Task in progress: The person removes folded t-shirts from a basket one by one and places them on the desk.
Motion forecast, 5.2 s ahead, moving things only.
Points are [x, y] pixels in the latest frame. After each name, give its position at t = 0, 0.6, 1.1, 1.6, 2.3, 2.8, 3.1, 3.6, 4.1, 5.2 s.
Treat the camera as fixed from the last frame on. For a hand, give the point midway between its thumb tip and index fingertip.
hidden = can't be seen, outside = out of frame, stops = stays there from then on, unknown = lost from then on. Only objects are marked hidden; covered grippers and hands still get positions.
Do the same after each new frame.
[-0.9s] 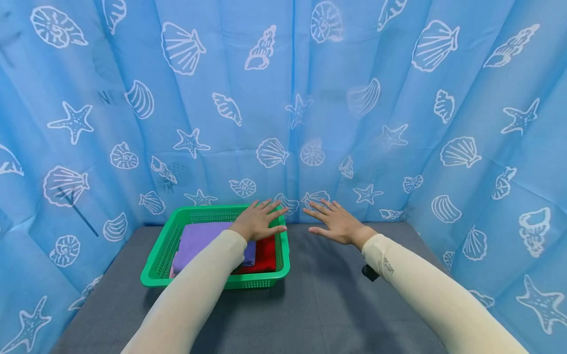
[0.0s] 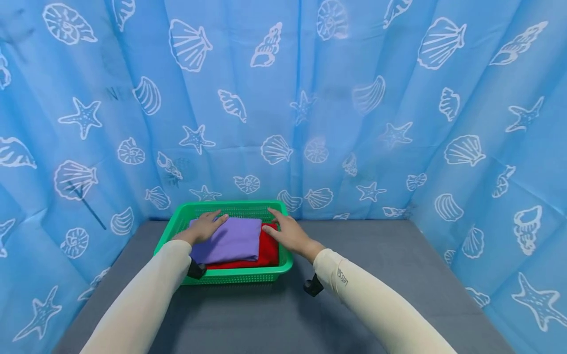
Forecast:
purple folded t-shirt: [225, 240] [221, 240] [223, 240] [223, 239] [223, 238] [223, 237] [223, 236] [223, 235] [224, 237] [231, 227]
left hand: [230, 213] [205, 227] [207, 230] [209, 231] [207, 228] [206, 227] [206, 227] [205, 225] [210, 229] [215, 220]
right hand: [271, 217] [258, 227] [255, 230] [255, 232] [255, 231] [255, 230] [255, 229] [256, 228] [256, 229] [265, 218]

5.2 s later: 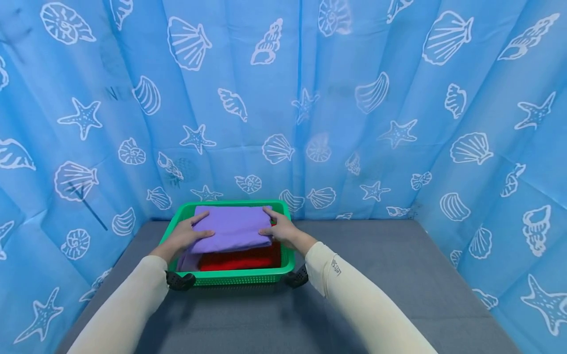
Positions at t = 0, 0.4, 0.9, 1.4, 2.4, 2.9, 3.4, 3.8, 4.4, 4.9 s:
purple folded t-shirt: [231, 228] [248, 223] [279, 221] [294, 220] [320, 218] [333, 219] [347, 225] [351, 232] stops
left hand: [216, 221] [233, 216] [262, 214] [277, 213] [302, 210] [316, 212] [330, 221] [334, 228] [331, 234] [333, 235]
right hand: [266, 219] [283, 213] [313, 212] [327, 212] [352, 213] [365, 214] [380, 220] [383, 224] [383, 227] [384, 231]

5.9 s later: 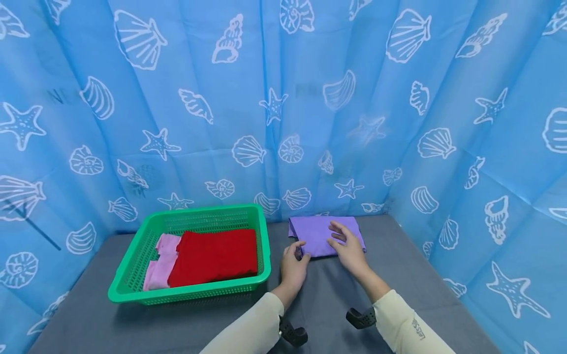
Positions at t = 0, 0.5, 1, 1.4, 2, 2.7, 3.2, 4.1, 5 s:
left hand: [312, 248] [306, 255] [263, 248] [223, 236] [197, 233] [200, 247] [199, 248] [197, 246] [192, 242]
right hand: [335, 230] [322, 237] [287, 239] [252, 238] [239, 239] [241, 238] [247, 244] [240, 244] [239, 234]

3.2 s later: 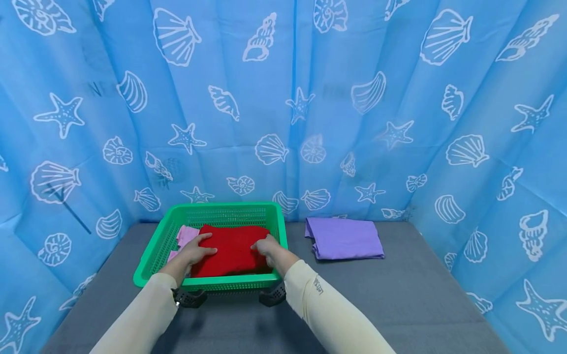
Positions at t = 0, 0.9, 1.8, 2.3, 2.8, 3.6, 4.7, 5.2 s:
red folded t-shirt: [230, 250] [228, 250] [228, 245] [226, 242] [236, 237] [265, 251] [316, 264] [347, 270]
left hand: [219, 242] [217, 240] [212, 236] [209, 231] [216, 227] [243, 239] [290, 250] [320, 256]
right hand: [265, 242] [258, 240] [258, 231] [258, 225] [271, 220] [302, 235] [354, 251] [383, 256]

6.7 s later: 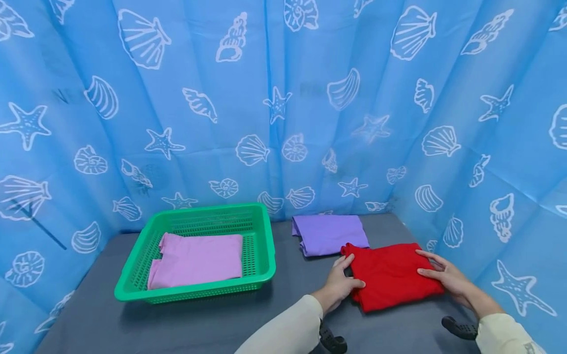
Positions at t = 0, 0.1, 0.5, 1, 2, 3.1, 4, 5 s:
red folded t-shirt: [392, 275] [394, 274] [403, 276] stops
left hand: [365, 268] [368, 268] [376, 270] [378, 271] [313, 260] [178, 237] [185, 254] [191, 255]
right hand: [422, 259] [425, 259] [435, 260] [438, 262] [355, 245] [240, 232] [242, 245] [240, 251]

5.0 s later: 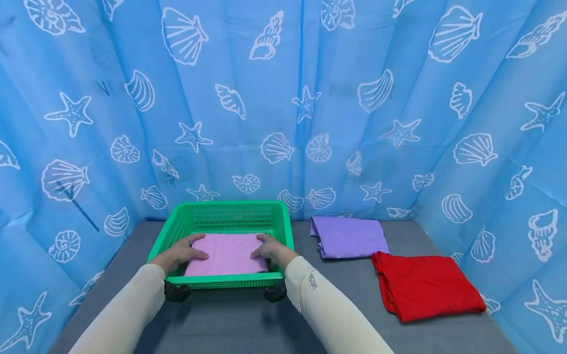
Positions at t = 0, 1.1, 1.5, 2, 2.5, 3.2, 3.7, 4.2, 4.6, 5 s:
pink folded t-shirt: [227, 254] [229, 254] [228, 254] [227, 254] [226, 252] [223, 243] [221, 242] [229, 244] [237, 244] [248, 249]
right hand: [259, 247] [259, 247] [259, 246] [258, 246] [259, 243] [258, 231] [259, 228] [269, 231] [280, 230] [291, 236]

